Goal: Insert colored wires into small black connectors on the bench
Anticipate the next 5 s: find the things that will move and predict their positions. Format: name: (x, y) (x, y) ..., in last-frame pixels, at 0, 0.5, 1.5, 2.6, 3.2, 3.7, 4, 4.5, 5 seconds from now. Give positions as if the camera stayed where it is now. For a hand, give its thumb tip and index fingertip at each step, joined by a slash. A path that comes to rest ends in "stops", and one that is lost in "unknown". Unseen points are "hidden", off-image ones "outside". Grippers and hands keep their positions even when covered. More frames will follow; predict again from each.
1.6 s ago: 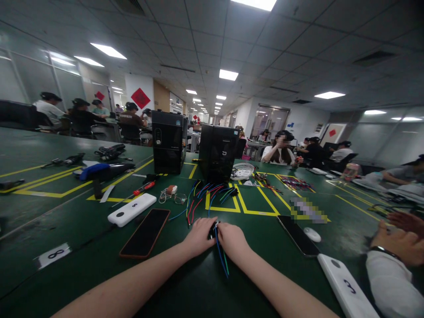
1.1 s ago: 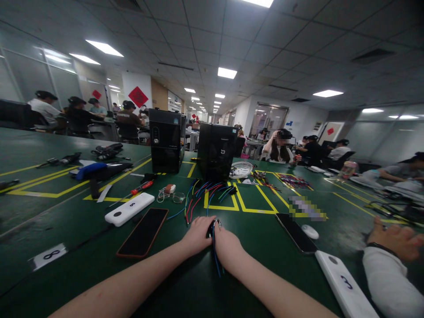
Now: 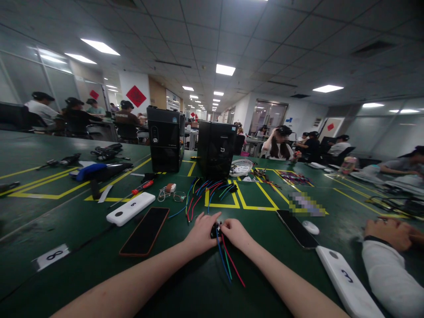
small black connector block: (218, 230) (218, 229) (218, 227) (215, 229) (218, 230) (219, 230) (219, 231) (222, 228) (278, 251)
bunch of colored wires: (227, 259) (227, 258) (227, 259) (227, 223) (235, 240) (238, 247) (231, 230) (225, 224) (285, 251)
left hand: (220, 240)/(222, 214) (221, 240)/(222, 215) (218, 236)/(218, 224) (216, 235)/(216, 229) (222, 240)/(218, 228) (222, 242)/(220, 221) (222, 241)/(220, 221) (223, 244)/(220, 210) (221, 239)/(226, 219)
right hand: (222, 227)/(224, 234) (222, 226)/(225, 233) (221, 232)/(222, 237) (218, 233)/(219, 234) (228, 216)/(233, 222) (234, 227)/(236, 227) (237, 233)/(236, 230) (222, 227)/(226, 224) (283, 255)/(276, 251)

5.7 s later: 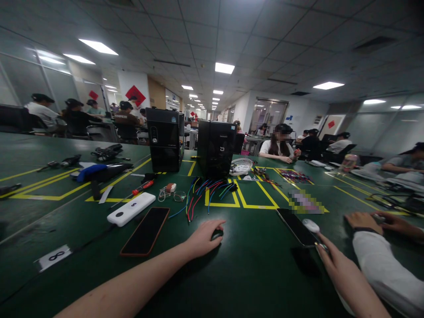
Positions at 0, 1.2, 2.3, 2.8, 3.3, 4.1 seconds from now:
bunch of colored wires: (319, 242) (283, 218) stops
right hand: (319, 247)/(315, 235) (285, 221)/(280, 218) (284, 226)/(279, 225) (280, 224)/(276, 220) stops

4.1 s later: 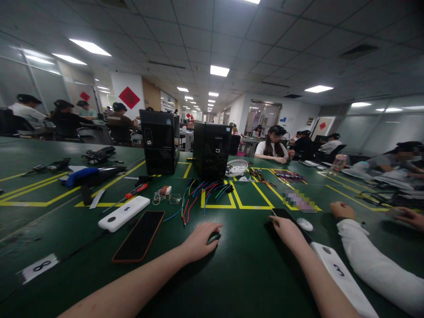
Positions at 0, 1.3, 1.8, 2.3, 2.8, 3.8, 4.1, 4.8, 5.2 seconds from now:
bunch of colored wires: (275, 216) (282, 231) (282, 233) (282, 235) (284, 241) (282, 240) (285, 239) (278, 232) (277, 231)
left hand: (218, 242)/(224, 227) (217, 242)/(224, 227) (218, 242)/(224, 229) (218, 243)/(224, 231) (218, 242)/(225, 232) (218, 242)/(225, 232) (218, 242)/(225, 232) (218, 242)/(225, 234) (218, 243)/(224, 236)
right hand: (274, 222)/(269, 217) (284, 215)/(286, 211) (282, 221)/(277, 214) (282, 223)/(276, 218) (284, 225)/(278, 225) (275, 223)/(272, 223) (282, 214)/(279, 213) (278, 227)/(276, 229) (279, 227)/(276, 223)

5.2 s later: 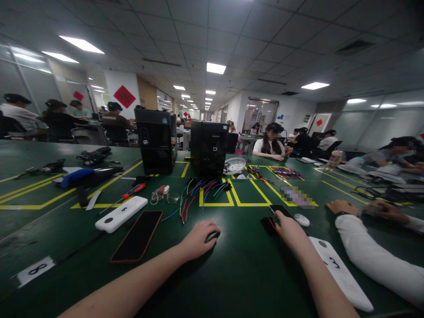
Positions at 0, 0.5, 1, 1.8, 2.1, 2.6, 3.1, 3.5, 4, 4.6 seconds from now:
small black connector block: (267, 225) (267, 225) (263, 221) (261, 222) (261, 221) (258, 219) (213, 223) stops
small black connector base: (212, 236) (212, 236) (212, 236) (212, 236) (212, 236) (212, 237) (206, 225) stops
bunch of colored wires: (274, 227) (273, 224) (274, 234) (273, 236) (271, 236) (261, 217) (218, 222) (236, 218) (236, 219) (219, 231)
left hand: (216, 240)/(222, 234) (217, 240)/(221, 234) (216, 240)/(221, 234) (216, 240)/(222, 235) (217, 240)/(222, 234) (216, 240)/(222, 232) (211, 233)/(208, 207) (210, 230)/(210, 217) stops
right hand: (277, 223)/(273, 220) (274, 222)/(273, 222) (271, 220)/(271, 220) (268, 219)/(267, 219) (267, 218)/(267, 220) (258, 219)/(258, 221) (222, 226)/(211, 220) (214, 225)/(208, 222) (216, 220)/(211, 219) (218, 221)/(215, 219)

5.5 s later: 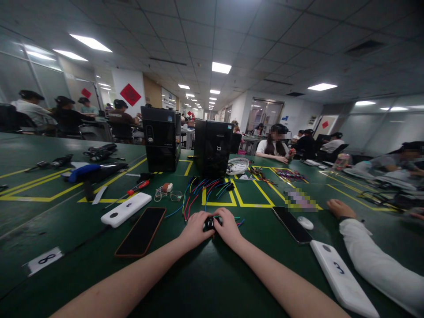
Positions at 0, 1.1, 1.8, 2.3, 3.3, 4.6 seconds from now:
small black connector block: (213, 222) (215, 219) (222, 226) (274, 221) stops
bunch of colored wires: (238, 221) (215, 235) (224, 228) (276, 214) (280, 215) (287, 240)
left hand: (212, 232)/(213, 218) (210, 227)/(211, 211) (213, 230)/(214, 207) (213, 229)/(216, 209) (213, 230)/(218, 216) (213, 230)/(218, 217)
right hand: (217, 219)/(213, 217) (226, 235)/(220, 234) (228, 237)/(228, 226) (274, 217)/(280, 220) (282, 217)/(277, 215) (284, 223)/(277, 222)

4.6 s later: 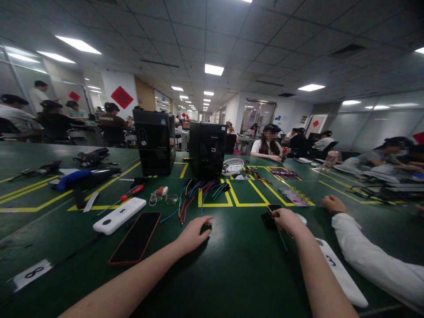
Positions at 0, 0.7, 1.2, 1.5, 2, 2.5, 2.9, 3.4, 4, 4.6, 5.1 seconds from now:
small black connector block: (268, 221) (268, 221) (268, 221) (268, 221) (268, 221) (268, 221) (268, 221) (265, 217) (206, 225) (210, 225) (211, 226)
bunch of colored wires: (282, 237) (283, 239) (288, 242) (286, 239) (284, 240) (284, 241) (284, 240) (282, 239) (218, 248) (213, 247) (220, 245)
left hand: (209, 231)/(214, 218) (209, 231)/(214, 218) (209, 231)/(214, 218) (210, 231)/(214, 218) (210, 231)/(215, 222) (210, 231)/(214, 223) (210, 231)/(215, 224) (210, 231)/(215, 224) (204, 220)/(208, 214) (206, 219)/(210, 215) (208, 221)/(209, 213)
right hand: (278, 220)/(272, 220) (276, 222)/(271, 223) (276, 214)/(276, 212) (273, 206)/(275, 204) (271, 211)/(268, 212) (272, 212)/(268, 214) (270, 211)/(267, 213) (261, 214)/(261, 219) (205, 223)/(203, 221) (234, 237)/(231, 231) (216, 221)/(210, 219)

